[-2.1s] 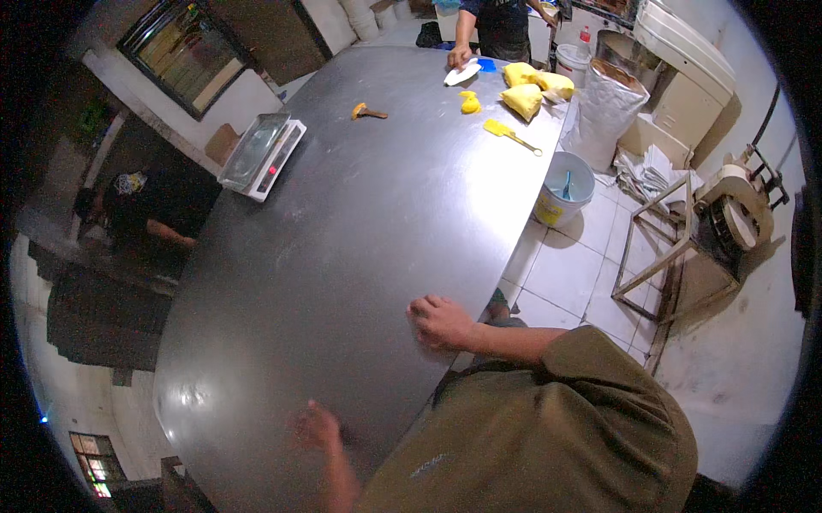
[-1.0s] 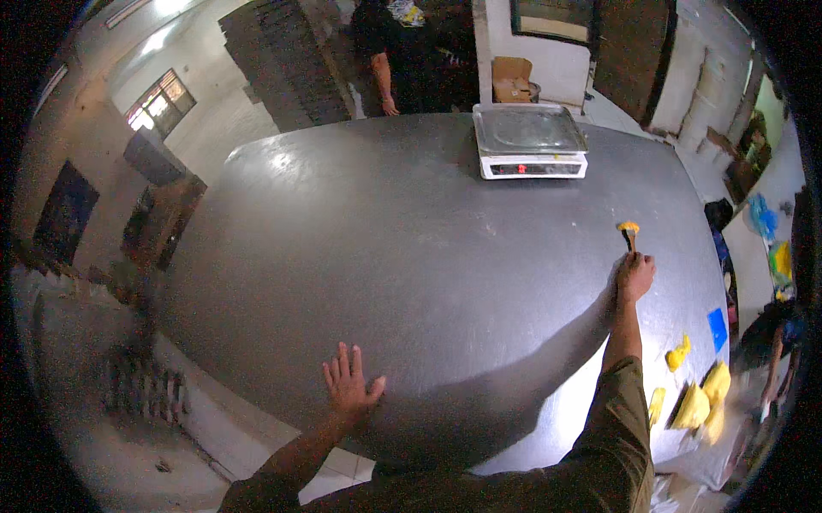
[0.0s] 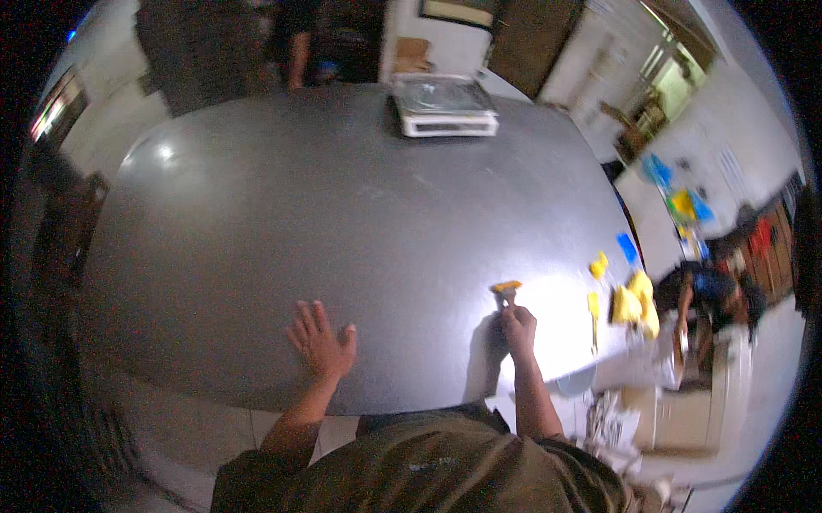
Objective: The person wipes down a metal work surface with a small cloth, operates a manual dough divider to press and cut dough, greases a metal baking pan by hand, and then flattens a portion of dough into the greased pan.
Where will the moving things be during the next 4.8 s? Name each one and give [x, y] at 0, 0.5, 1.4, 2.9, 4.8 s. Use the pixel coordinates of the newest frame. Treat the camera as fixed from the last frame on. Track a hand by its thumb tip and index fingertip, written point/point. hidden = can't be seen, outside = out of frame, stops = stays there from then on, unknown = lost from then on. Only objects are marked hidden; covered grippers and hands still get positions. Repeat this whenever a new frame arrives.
wooden-handled pastry brush: [507, 294] [551, 320] [609, 260] [564, 205] [356, 206]
left hand: [347, 329]/[312, 305] [334, 322]/[303, 297] [321, 378]/[293, 360] [329, 372]/[299, 354] [260, 316]/[243, 299]
right hand: [506, 306]/[505, 310] [524, 310]/[522, 311] [576, 273]/[575, 268] [537, 211]/[538, 213] [344, 222]/[343, 225]

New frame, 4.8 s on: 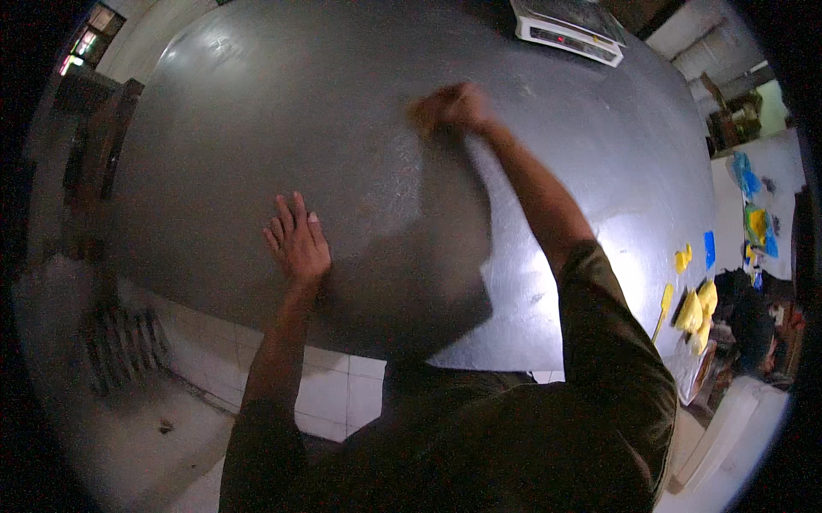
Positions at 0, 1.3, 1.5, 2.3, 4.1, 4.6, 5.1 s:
wooden-handled pastry brush: [426, 113] [402, 116] [659, 171] [584, 253] [194, 327] [513, 243] [262, 69]
left hand: [299, 242]/[279, 222] [300, 242]/[274, 224] [305, 241]/[278, 222] [327, 227]/[302, 204] [135, 258]/[130, 254] [163, 243]/[151, 223] [175, 223]/[161, 199]
right hand: [404, 129]/[401, 132] [418, 119]/[421, 118] [619, 148]/[621, 152] [582, 260]/[587, 258] [193, 285]/[199, 279] [515, 222]/[523, 228] [248, 90]/[253, 85]

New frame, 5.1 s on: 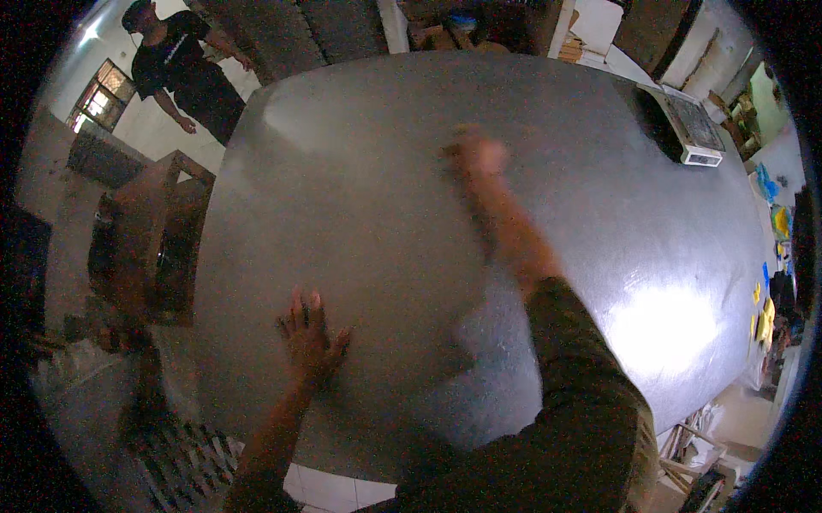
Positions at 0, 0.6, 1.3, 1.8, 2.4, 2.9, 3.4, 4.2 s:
wooden-handled pastry brush: [462, 141] [641, 125] [364, 118] [586, 157] [669, 283] [427, 428] [586, 378] [738, 281]
left hand: [345, 332]/[314, 295] [343, 355]/[309, 312] [351, 371]/[315, 329] [321, 353]/[291, 315] [300, 311]/[275, 287] [309, 288]/[285, 260] [458, 379]/[460, 351] [469, 398]/[479, 368]
right hand: [444, 164]/[444, 157] [591, 137]/[597, 134] [365, 127]/[371, 126] [564, 169]/[573, 161] [629, 271]/[635, 279] [413, 453]/[413, 440] [584, 406]/[584, 401] [665, 367]/[673, 361]

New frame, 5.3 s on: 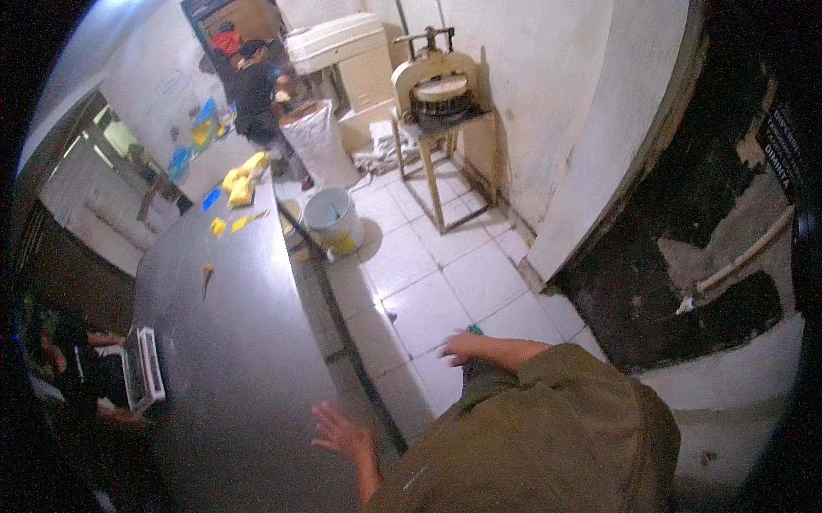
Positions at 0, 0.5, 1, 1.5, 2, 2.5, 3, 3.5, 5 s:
manual dough divider on metal stand: [439, 109] [439, 109] [439, 109] [439, 109] [439, 109] [439, 109] [446, 102] [438, 106] [447, 137]
left hand: [361, 426]/[322, 404] [348, 391]/[316, 374] [340, 347]/[316, 332] [334, 327]/[317, 316] [343, 276]/[344, 278] [412, 115]/[398, 106] [417, 86]/[398, 84] [411, 82]/[392, 83] [386, 96]/[392, 100]
right hand: [455, 363]/[446, 355] [611, 281]/[614, 284] [637, 108]/[649, 88] [627, 97]/[639, 74] [630, 104]/[640, 80] [585, 93]/[597, 79] [454, 52]/[457, 56] [452, 47]/[452, 51] [464, 72]/[472, 79]

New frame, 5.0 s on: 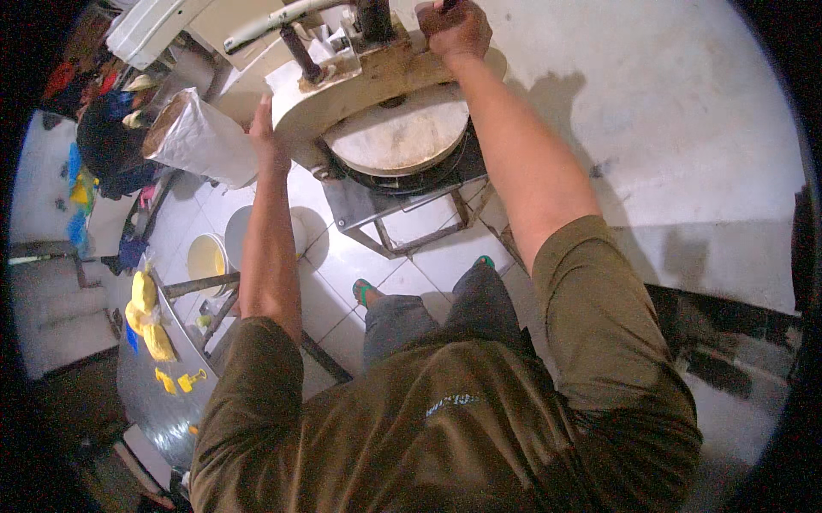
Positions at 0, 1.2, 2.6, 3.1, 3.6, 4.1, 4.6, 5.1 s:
manual dough divider on metal stand: [392, 135] [413, 161] [404, 158] stops
left hand: [253, 105]/[268, 99] [351, 93]/[327, 94] [394, 492]/[351, 494] [392, 480]/[355, 487] [397, 486]/[361, 497] outside outside outside
right hand: [413, 11]/[433, 21] [463, 36]/[481, 50] [448, 30]/[462, 30] [412, 105]/[431, 75] [358, 460]/[337, 492] [354, 459]/[334, 493] [379, 471]/[342, 496] [379, 473]/[344, 500]

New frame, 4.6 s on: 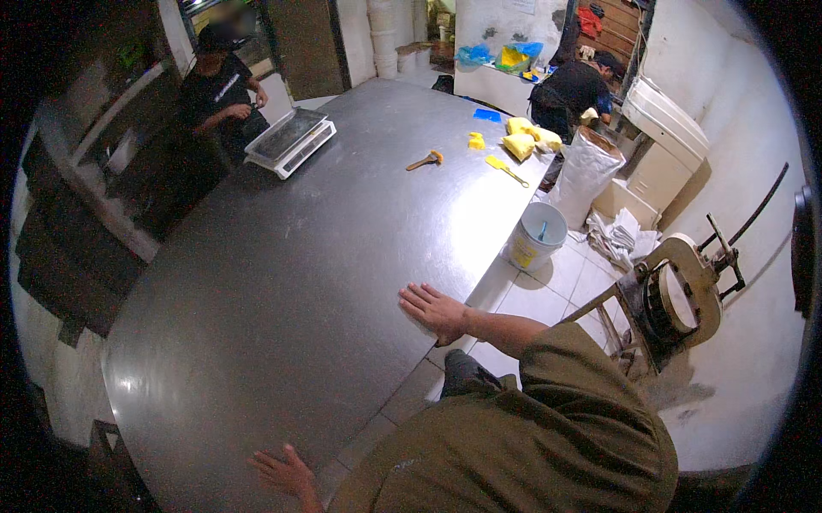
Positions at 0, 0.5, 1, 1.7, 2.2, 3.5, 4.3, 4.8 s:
left hand: [286, 450]/[255, 456] [277, 454]/[247, 453] [271, 458]/[246, 464] [269, 456]/[243, 458] [272, 457]/[245, 461] [276, 452]/[247, 458] [274, 454]/[246, 459] [278, 448]/[251, 456]

